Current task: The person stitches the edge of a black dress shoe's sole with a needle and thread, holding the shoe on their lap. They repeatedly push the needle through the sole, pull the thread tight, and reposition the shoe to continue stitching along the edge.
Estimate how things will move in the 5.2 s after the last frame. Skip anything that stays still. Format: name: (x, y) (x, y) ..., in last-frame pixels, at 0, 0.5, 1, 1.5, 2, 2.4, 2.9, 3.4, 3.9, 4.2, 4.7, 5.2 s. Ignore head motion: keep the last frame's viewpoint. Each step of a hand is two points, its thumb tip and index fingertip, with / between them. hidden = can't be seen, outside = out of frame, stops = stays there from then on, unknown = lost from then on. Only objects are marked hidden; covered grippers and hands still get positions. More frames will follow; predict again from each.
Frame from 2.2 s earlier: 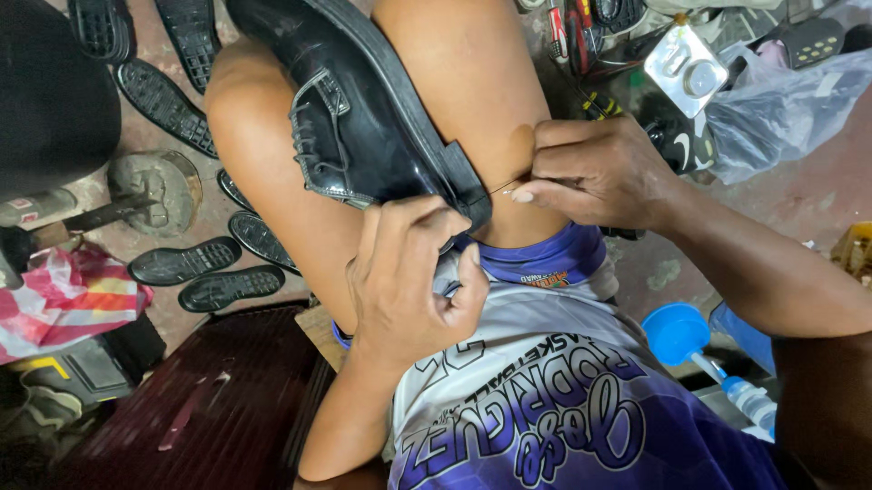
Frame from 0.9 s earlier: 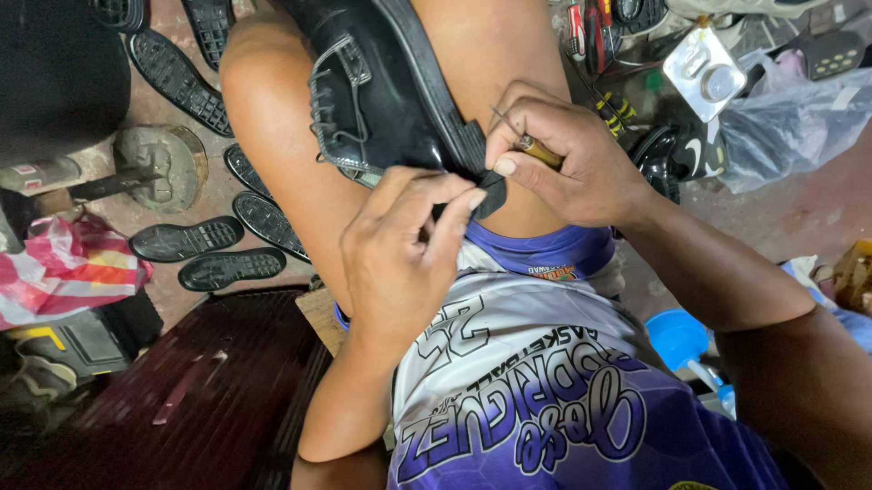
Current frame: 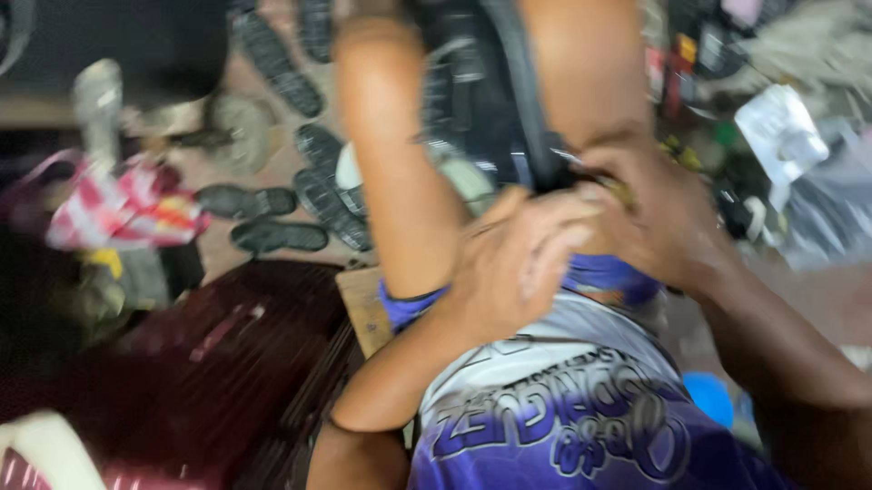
black dress shoe: (490, 95) (435, 96) (444, 62) (475, 85) (477, 98) (481, 94) (482, 101) (485, 100) (489, 100) (488, 101) (469, 61) (489, 96)
wooden-handled stitching awl: (613, 188) (618, 195) (622, 203) (627, 210) (584, 203) (572, 198) (582, 189) (639, 199) (679, 156) (609, 191) (561, 132) (668, 126)
black thread: hidden hidden hidden (578, 172) (574, 187) (417, 209) (380, 204) (593, 181) (598, 183) (397, 205) (390, 208) (598, 159)
left hand: (569, 237)/(578, 212) (566, 234)/(541, 164) (559, 246)/(528, 127) (567, 234)/(517, 114) (484, 194)/(476, 203) (353, 190)/(342, 244) (458, 202)/(466, 188) (490, 189)/(476, 201) (491, 202)/(496, 171) (498, 195)/(478, 208) (498, 187)/(473, 208) (490, 193)/(490, 182)
right hand: (595, 201)/(593, 169) (525, 210)/(519, 179) (539, 187)/(530, 152) (628, 205)/(614, 169) (528, 243)/(562, 176) (508, 229)/(545, 174) (512, 224)/(547, 158) (571, 243)/(602, 152) (642, 170)/(640, 187) (599, 146)/(604, 168) (512, 104)/(548, 129) (706, 62)/(638, 99)

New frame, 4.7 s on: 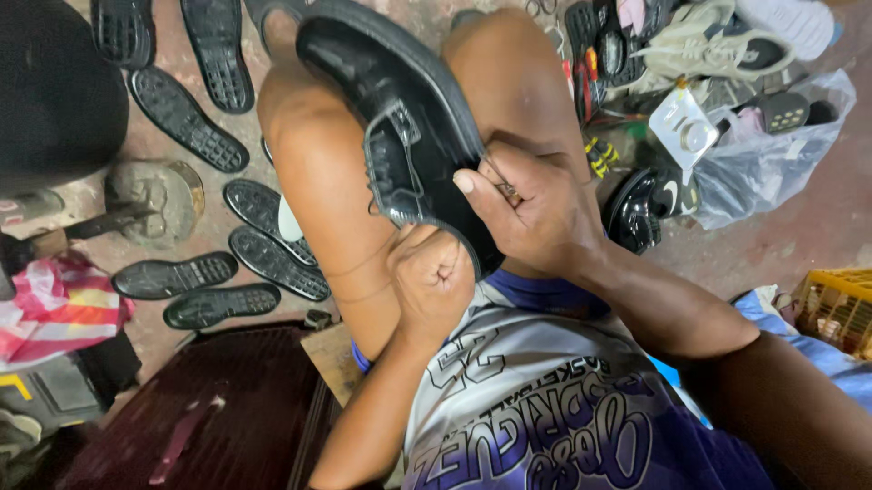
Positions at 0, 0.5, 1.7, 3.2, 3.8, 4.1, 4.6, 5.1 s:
black dress shoe: (411, 136) (436, 164) (437, 160) (428, 177) (455, 156) (451, 154) (367, 152) (390, 154)
wooden-handled stitching awl: (510, 193) (602, 181) hidden (527, 227) (584, 196) (579, 210) hidden hidden
black thread: (357, 279) (548, 216) (363, 266) (363, 266) (361, 307) (463, 278) (513, 172) (524, 185)
left hand: (458, 241)/(440, 268) (454, 253)/(451, 241) (492, 244)/(467, 255) (443, 266)/(432, 273) (457, 281)/(448, 260) (424, 301)/(428, 300) (423, 224)/(424, 235) (435, 261)/(425, 277)
right hand: (461, 175)/(498, 190) (623, 130)/(571, 156) (554, 238)/(531, 221) (509, 233)/(525, 221) (551, 215)/(557, 203) (540, 221)/(550, 210) (536, 253)/(522, 221) (536, 257)/(537, 228)

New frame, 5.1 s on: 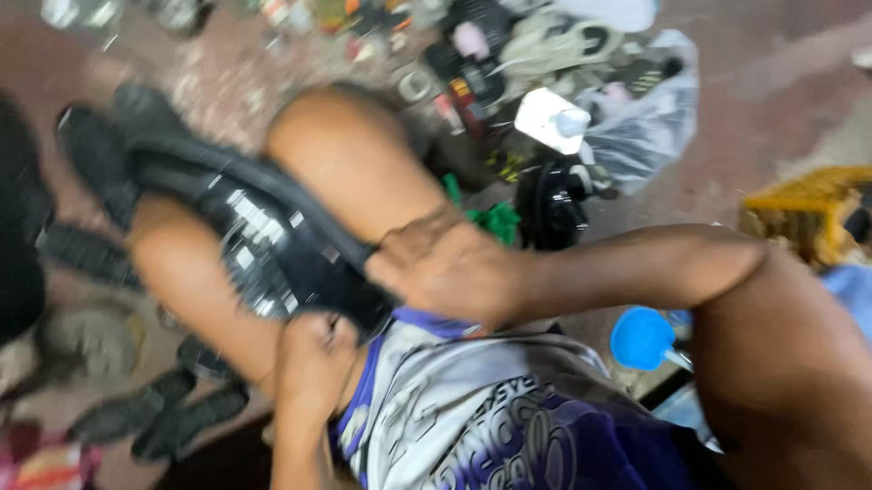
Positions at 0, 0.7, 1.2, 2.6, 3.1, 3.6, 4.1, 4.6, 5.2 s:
black dress shoe: (266, 245) (268, 236) (262, 232) (257, 232) (253, 230) (275, 241) (278, 236) (288, 237) (294, 235)
wooden-handled stitching awl: hidden (472, 228) (450, 277) hidden hidden (433, 278) (394, 288) (409, 280) (441, 272)
black thread: (407, 228) (413, 251) (416, 250) (418, 235) (419, 222) (408, 227) (298, 356) (258, 379) (271, 366)
left hand: (346, 327)/(341, 346) (355, 328)/(331, 331) (383, 289)/(380, 280) (418, 303)/(330, 243) (414, 300)/(324, 236) (318, 339)/(316, 333) (231, 375)/(234, 430) (342, 323)/(336, 323) (343, 316)/(335, 342)
right hand: (408, 298)/(399, 271) (442, 246)/(482, 218) (423, 303)/(438, 268) (482, 130)/(478, 130) (493, 203)/(471, 191) (417, 310)/(393, 257) (362, 335)/(356, 276) (396, 334)/(369, 251) (414, 295)/(424, 271)

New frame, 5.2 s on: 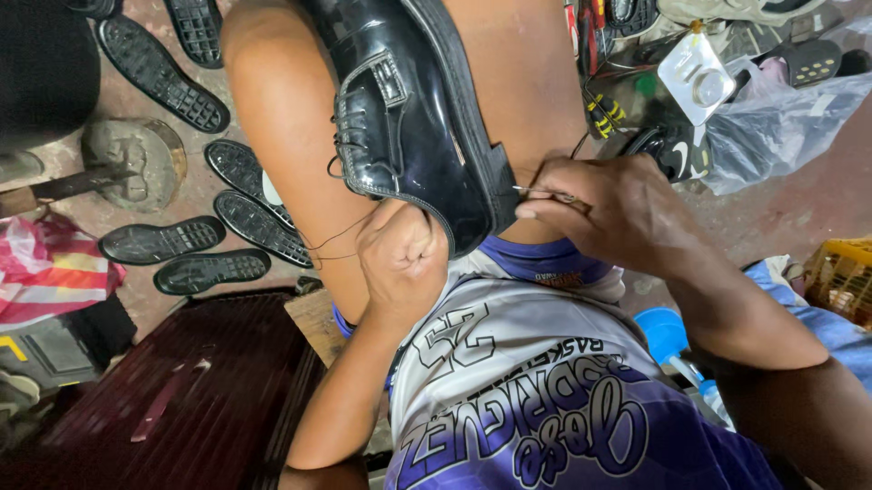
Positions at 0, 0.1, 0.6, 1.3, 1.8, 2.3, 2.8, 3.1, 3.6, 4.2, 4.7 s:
black dress shoe: (411, 98) (412, 97) (418, 98) (400, 87) (404, 98) (407, 96) (411, 96) (407, 100) (406, 106) (413, 103) (507, 72)
wooden-handled stitching awl: (561, 199) (582, 196) (541, 165) (527, 117) (598, 200) (527, 185) (500, 174) (516, 184) (509, 189) (548, 166) (632, 105)
black thread: (338, 238) (338, 239) (334, 239) (324, 246) (332, 244) (332, 244) (332, 244) (332, 244) (332, 244) (324, 245) (328, 265)
left hand: (433, 211)/(417, 236) (434, 213)/(428, 220) (444, 213)/(426, 234) (436, 213)/(430, 217) (458, 213)/(442, 201) (469, 209)/(430, 238) (470, 203)/(430, 236) (464, 214)/(427, 242) (461, 213)/(427, 242) (423, 234)/(417, 239) (434, 295)/(386, 228)
right hand: (522, 215)/(538, 192) (537, 203)/(550, 198) (504, 166)/(523, 191) (487, 102)/(500, 129) (574, 180)/(549, 157) (559, 213)/(515, 175) (546, 189)/(526, 175) (544, 187)/(521, 177) (527, 190)/(511, 179) (517, 175)/(530, 167) (603, 133)/(616, 121)

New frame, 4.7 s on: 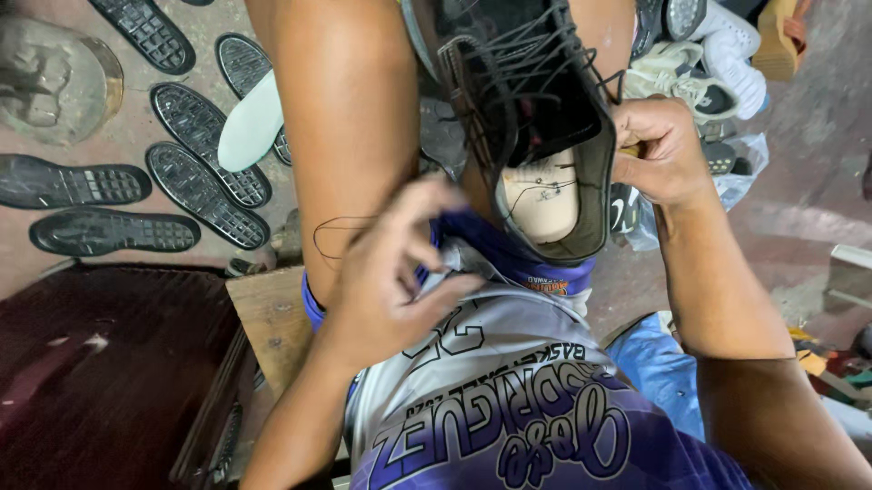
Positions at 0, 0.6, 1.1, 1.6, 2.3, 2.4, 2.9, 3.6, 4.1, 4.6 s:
black dress shoe: (529, 95) (467, 89) (442, 93) (446, 92) (461, 92) (468, 94) (468, 85) (479, 85) (464, 55) (475, 58)
wooden-handled stitching awl: (627, 150) (572, 174) (510, 183) (509, 182) (635, 174) (626, 190) (582, 206) (558, 209) stops
black thread: (347, 231) (460, 189) (565, 149) (573, 147) (561, 171) (559, 180) (568, 171) (529, 202) (509, 202) (542, 168)
left hand: (453, 280)/(421, 204) (439, 216)/(454, 214) (442, 207)/(427, 233) (446, 206)/(429, 230) (455, 222)/(446, 212) (479, 239)/(466, 227) (537, 203)/(545, 186) (531, 207)/(534, 180) (535, 241)/(522, 144) unknown
right hand: (601, 168)/(609, 161) (546, 177)/(549, 169) (528, 193)/(530, 188) (531, 195)/(541, 186) (592, 174)/(634, 169) (590, 188)/(634, 184) (556, 206)/(590, 195) (533, 235)/(550, 182) (536, 214)/(540, 201) outside

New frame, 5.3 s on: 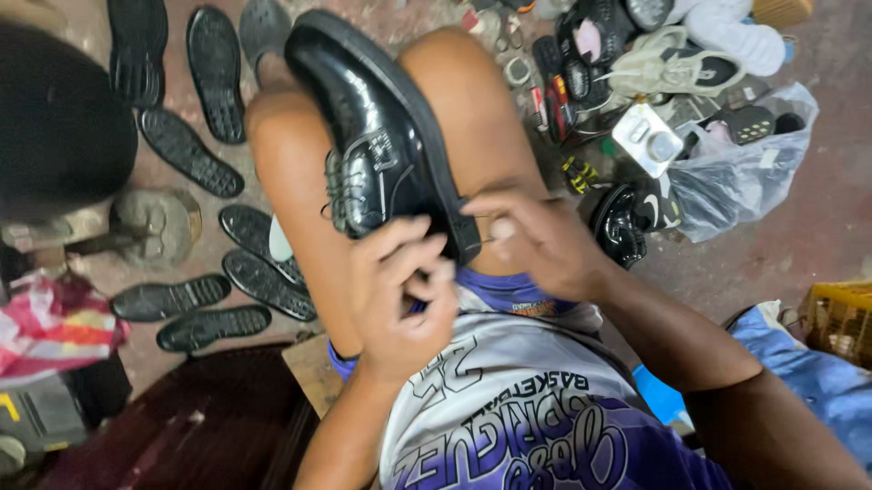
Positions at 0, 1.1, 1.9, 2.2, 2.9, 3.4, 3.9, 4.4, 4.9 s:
black dress shoe: (381, 143) (381, 159) (395, 158) (394, 161) (375, 134) (392, 157) (392, 159) (386, 159) (392, 166)
wooden-handled stitching awl: (507, 237) (476, 230) (524, 229) (520, 217) (458, 181) (525, 220) (472, 208) (454, 209) (498, 212)
black thread: (490, 238) (360, 273) (329, 271) (324, 269) (317, 263) (505, 182) stops
left hand: (436, 260)/(415, 230) (323, 283)/(319, 275) (415, 254)/(411, 255) (421, 253)/(420, 250) (409, 233)/(407, 244) (443, 242)/(417, 272) (443, 241)/(427, 262) (434, 235)/(414, 265) (435, 248)/(416, 273)
right hand: (502, 233)/(481, 201) (429, 273)/(442, 204) (496, 236)/(509, 229) (481, 202)/(487, 223) (421, 166)/(445, 183) (532, 215)/(502, 199) (507, 239)/(471, 208) (487, 220)/(468, 209) (487, 215)/(469, 209)

